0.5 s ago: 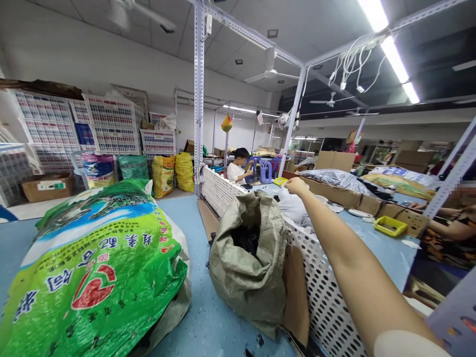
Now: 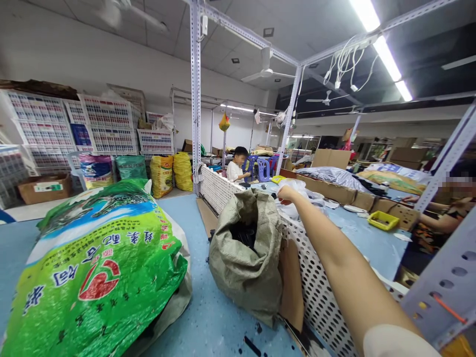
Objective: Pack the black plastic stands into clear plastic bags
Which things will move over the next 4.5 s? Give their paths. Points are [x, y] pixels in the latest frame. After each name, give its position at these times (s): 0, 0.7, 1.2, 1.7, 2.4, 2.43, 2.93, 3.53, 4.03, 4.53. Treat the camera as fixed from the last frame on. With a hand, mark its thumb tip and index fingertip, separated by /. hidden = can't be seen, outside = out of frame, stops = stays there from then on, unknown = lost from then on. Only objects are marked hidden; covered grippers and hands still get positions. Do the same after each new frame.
green printed woven sack: [100, 263] [101, 278] [92, 289] stops
black plastic stand: [189, 264] [189, 264] [201, 248] [174, 295] outside outside outside outside stops
right hand: [272, 195]/[275, 195] [199, 263]/[191, 257] [191, 249]/[196, 245] [192, 303]/[194, 279] outside outside outside outside outside outside

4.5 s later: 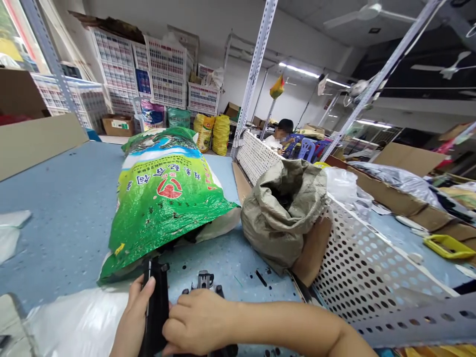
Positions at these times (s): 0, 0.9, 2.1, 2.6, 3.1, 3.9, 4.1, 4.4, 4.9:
black plastic stand: [155, 302] [154, 301] [157, 324] [162, 320] [163, 318] [153, 309] [151, 308] [148, 313] [142, 325]
left hand: [154, 275]/[155, 277] [173, 308]/[154, 279] [167, 324]/[169, 294] [169, 336]/[177, 290] [172, 331]/[176, 288] [174, 316]/[168, 293] [170, 311]/[165, 291] [168, 309]/[163, 291] [167, 305]/[160, 292]
right hand: outside/[172, 335] [183, 278]/[182, 284] [175, 322]/[190, 319] [185, 312]/[195, 320] [187, 308]/[191, 316] [180, 304]/[187, 301] [183, 282]/[179, 309] [175, 294]/[181, 301] [173, 286]/[178, 300]

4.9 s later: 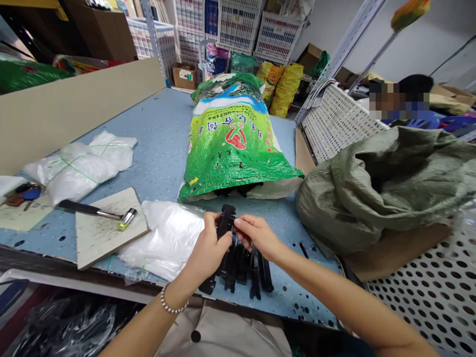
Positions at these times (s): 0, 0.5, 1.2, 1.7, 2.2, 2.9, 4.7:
black plastic stand: [222, 238] [221, 252] [233, 249] [242, 249] stops
black plastic stand: hidden hidden [249, 190] [259, 209] [232, 248] [224, 250] [223, 243]
black plastic stand: [266, 275] [266, 275] [266, 275] [266, 275] [266, 275] [266, 275] [271, 235]
left hand: [229, 233]/[224, 222] [230, 239]/[224, 229] [230, 239]/[230, 220] [248, 234]/[239, 211] [242, 237]/[241, 230] [226, 238]/[223, 227] [224, 229]/[215, 216]
right hand: [235, 222]/[235, 234] [234, 236]/[241, 233] [259, 203]/[251, 194] [261, 208]/[254, 204] [247, 215]/[244, 223] [243, 192]/[250, 188] [272, 245]/[273, 223]

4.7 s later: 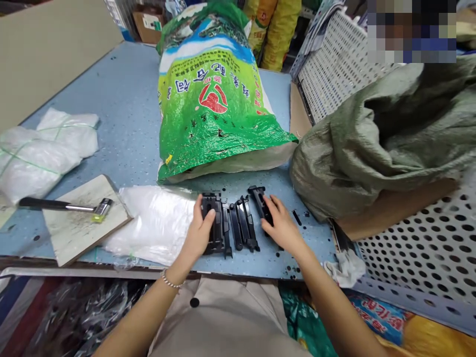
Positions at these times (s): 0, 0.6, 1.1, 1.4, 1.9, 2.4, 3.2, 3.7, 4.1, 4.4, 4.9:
black plastic stand: [225, 230] [225, 230] [225, 230] [225, 230] [225, 230] [225, 230] [225, 230] [206, 224] [181, 218] [132, 226] [134, 224]
black plastic stand: [212, 222] [189, 286] [220, 202] [202, 209] [183, 236] [172, 237] [117, 301] hidden hidden hidden hidden
black plastic stand: [263, 208] [275, 212] stops
clear plastic bag: hidden [155, 221] [155, 221] [157, 223] [156, 224] [143, 227] [118, 296] hidden hidden hidden hidden
clear plastic bag: hidden hidden hidden hidden hidden hidden [151, 228] [151, 228] [155, 225] [142, 230] [141, 231]
left hand: [211, 209]/[202, 195] [208, 254]/[210, 300] [176, 217]/[175, 220] [165, 218]/[160, 223] [150, 223]/[157, 218] [147, 241]/[157, 214] [117, 341]/[135, 318] [135, 290]/[137, 297] [157, 217]/[157, 224] [155, 225]/[148, 229] [153, 227]/[146, 229]
right hand: [264, 217]/[264, 195] [220, 280]/[206, 250] [226, 219]/[223, 219] [210, 226]/[207, 225] [195, 235]/[187, 254] [190, 232]/[174, 256] [161, 308]/[151, 291] [231, 206]/[224, 206] [202, 222]/[199, 220] [165, 224]/[164, 224] [169, 221]/[165, 223]

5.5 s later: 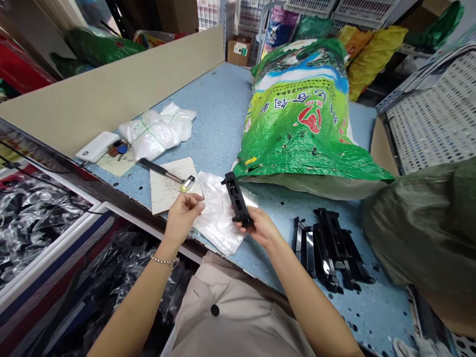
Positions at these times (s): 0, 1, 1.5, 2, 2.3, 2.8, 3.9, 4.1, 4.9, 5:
black plastic stand: [305, 248] [305, 248] [305, 248] [299, 246] [291, 238] [240, 200] [245, 199] [249, 208] [241, 196] [241, 196]
black plastic stand: [237, 200] [247, 220] [190, 263] hidden hidden hidden hidden hidden hidden hidden
clear plastic bag: [216, 210] [233, 207] [193, 261] hidden hidden hidden hidden hidden hidden hidden
left hand: [204, 207]/[203, 208] [221, 240]/[241, 219] [171, 289]/[188, 285] [180, 279]/[169, 291] [233, 215]/[232, 217] [225, 205]/[221, 206] [212, 204]/[208, 205] [222, 206]/[214, 209] [202, 205]/[198, 207] [198, 207]/[202, 208]
right hand: [239, 206]/[236, 211] [250, 237]/[244, 238] [260, 261]/[249, 245] [303, 261]/[305, 241] [297, 252]/[295, 238] [246, 212]/[241, 209] [246, 211]/[244, 210] [248, 222]/[242, 217] [240, 208]/[239, 206] [243, 210]/[241, 208]

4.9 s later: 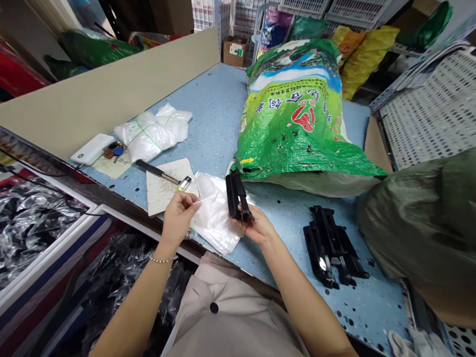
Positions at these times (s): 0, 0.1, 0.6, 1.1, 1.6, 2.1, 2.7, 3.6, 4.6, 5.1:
black plastic stand: [237, 195] [237, 196] [230, 215] hidden hidden hidden hidden hidden hidden hidden
black plastic stand: [319, 257] [319, 257] [319, 257] [319, 257] [284, 247] [281, 236] [227, 185] [238, 223] [258, 231] [243, 242]
left hand: [198, 205]/[195, 207] [195, 207]/[199, 208] [213, 234]/[233, 210] [187, 274]/[194, 258] unknown
right hand: [236, 207]/[236, 206] [239, 209]/[238, 207] [235, 227]/[231, 226] [274, 245]/[268, 236] [311, 250]/[297, 241] [294, 245]/[286, 238] [229, 201]/[227, 201] [248, 238]/[231, 242] [271, 248]/[250, 252] [265, 258]/[240, 270]

